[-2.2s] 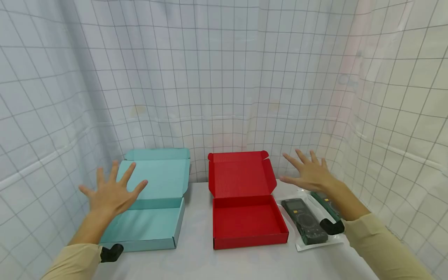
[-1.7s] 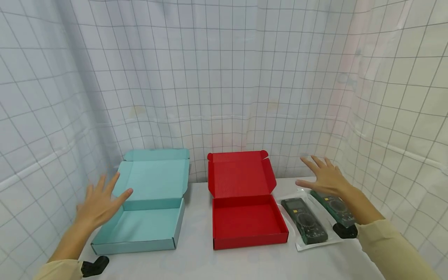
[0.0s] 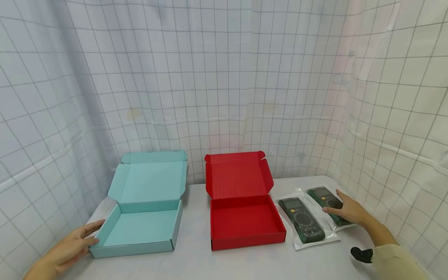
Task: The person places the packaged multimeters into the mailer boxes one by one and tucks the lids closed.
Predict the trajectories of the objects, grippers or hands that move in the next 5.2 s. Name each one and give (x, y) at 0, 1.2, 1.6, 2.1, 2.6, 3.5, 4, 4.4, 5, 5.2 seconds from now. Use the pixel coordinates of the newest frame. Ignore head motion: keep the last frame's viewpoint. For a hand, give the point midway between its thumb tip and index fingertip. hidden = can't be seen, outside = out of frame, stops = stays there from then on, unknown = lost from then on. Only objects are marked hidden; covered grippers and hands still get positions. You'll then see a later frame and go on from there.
green multimeter in plastic pouch: (330, 205) (331, 203) (329, 197) (321, 185) (309, 177) (281, 173) (268, 176) (260, 179) (239, 183) (234, 184)
right hand: (323, 200) (329, 204) (329, 199) (322, 189) (310, 179) (282, 176) (270, 178) (261, 181) (241, 184) (236, 185)

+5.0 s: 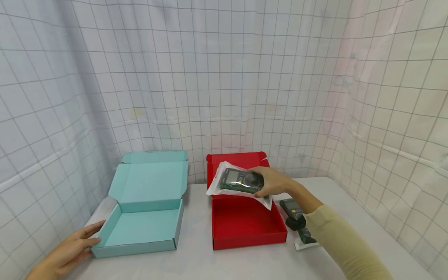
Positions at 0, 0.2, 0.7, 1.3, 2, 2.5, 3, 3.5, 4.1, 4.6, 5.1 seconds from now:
green multimeter in plastic pouch: (241, 182) (235, 183) (218, 187) (193, 191) (175, 200) (160, 209) (150, 216) (140, 223) (140, 225) (142, 228) (143, 228)
right hand: (242, 184) (237, 185) (220, 188) (196, 190) (179, 199) (166, 204) (154, 212) (142, 218) (142, 221) (142, 223) (145, 218)

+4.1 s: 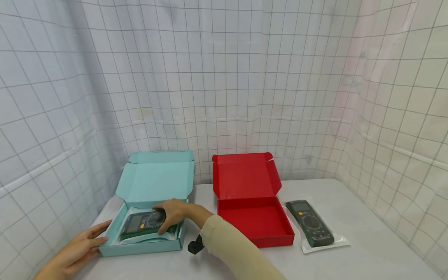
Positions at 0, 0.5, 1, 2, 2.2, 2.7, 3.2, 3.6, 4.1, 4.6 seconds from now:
left hand: (106, 229) (104, 230) (104, 231) (98, 205) (102, 194) (109, 188) (115, 188) (116, 189) (115, 192) (115, 194)
right hand: (148, 220) (148, 222) (151, 217) (168, 189) (175, 183) (187, 176) (179, 180) (178, 182) (177, 184) (177, 186)

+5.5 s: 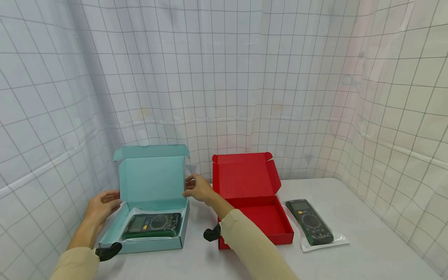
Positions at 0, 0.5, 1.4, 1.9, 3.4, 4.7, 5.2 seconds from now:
light blue mailer box: (152, 202) (150, 203) (146, 209) (144, 211) (142, 218) (141, 223) (140, 225)
left hand: (115, 197) (114, 201) (113, 207) (108, 210) (94, 201) (86, 211) (80, 210)
right hand: (177, 187) (176, 190) (176, 196) (175, 198) (173, 192) (174, 203) (172, 203)

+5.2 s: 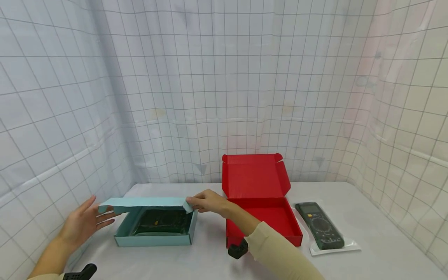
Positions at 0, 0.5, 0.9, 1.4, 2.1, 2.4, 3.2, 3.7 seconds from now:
left hand: (98, 203) (106, 203) (107, 207) (107, 212) (108, 218) (108, 219) (111, 226) (109, 226)
right hand: (182, 200) (182, 204) (182, 207) (182, 210) (182, 214) (182, 215) (174, 226) (170, 223)

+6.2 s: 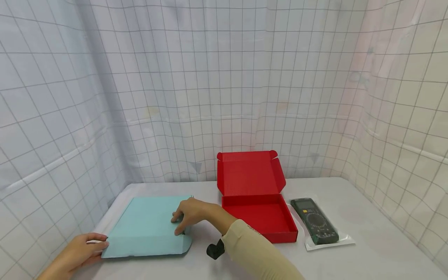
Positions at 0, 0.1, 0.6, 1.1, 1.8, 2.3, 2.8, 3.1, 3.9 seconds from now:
left hand: (103, 244) (104, 244) (103, 242) (109, 223) (127, 238) (124, 237) stops
right hand: (167, 228) (167, 227) (166, 226) (170, 223) (182, 237) (181, 246) (180, 246) stops

